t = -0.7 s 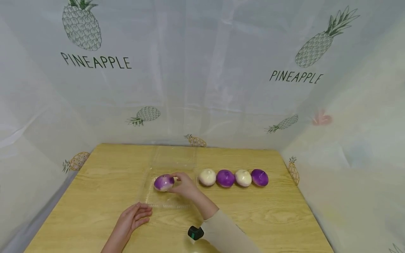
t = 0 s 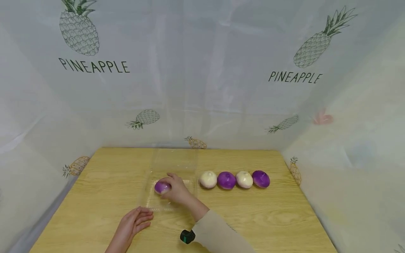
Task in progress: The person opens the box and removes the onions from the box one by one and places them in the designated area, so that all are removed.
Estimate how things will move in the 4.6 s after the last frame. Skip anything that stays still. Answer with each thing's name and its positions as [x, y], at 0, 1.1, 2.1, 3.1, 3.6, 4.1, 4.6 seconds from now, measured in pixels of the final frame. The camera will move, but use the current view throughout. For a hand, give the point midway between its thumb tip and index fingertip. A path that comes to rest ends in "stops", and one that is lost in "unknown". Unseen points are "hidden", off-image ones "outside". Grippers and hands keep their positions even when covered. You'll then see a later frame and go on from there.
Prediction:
purple and white onion: [163, 188] [164, 191] [155, 194] [163, 191] [172, 187] [182, 185] [194, 180]
right hand: [159, 192] [159, 196] [151, 199] [158, 194] [167, 187] [180, 183] [194, 178]

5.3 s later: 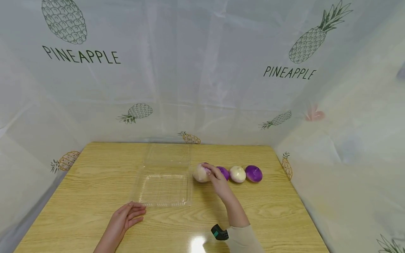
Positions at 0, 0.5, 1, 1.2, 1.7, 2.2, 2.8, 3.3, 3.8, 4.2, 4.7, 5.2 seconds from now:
purple and white onion: [202, 172] [215, 169] [227, 169] [232, 169] [245, 170] [257, 174] [265, 177] [274, 179] [274, 175] [273, 173] [273, 175] [270, 175]
right hand: [205, 170] [218, 166] [229, 168] [234, 170] [248, 172] [262, 176] [273, 179] [282, 179] [283, 176] [282, 175] stops

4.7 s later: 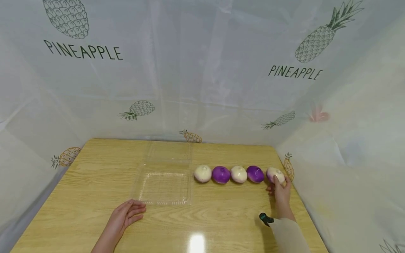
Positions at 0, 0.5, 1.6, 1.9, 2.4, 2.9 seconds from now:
right hand: [284, 177] [282, 177] [280, 178] [280, 178] [282, 180] [280, 185]

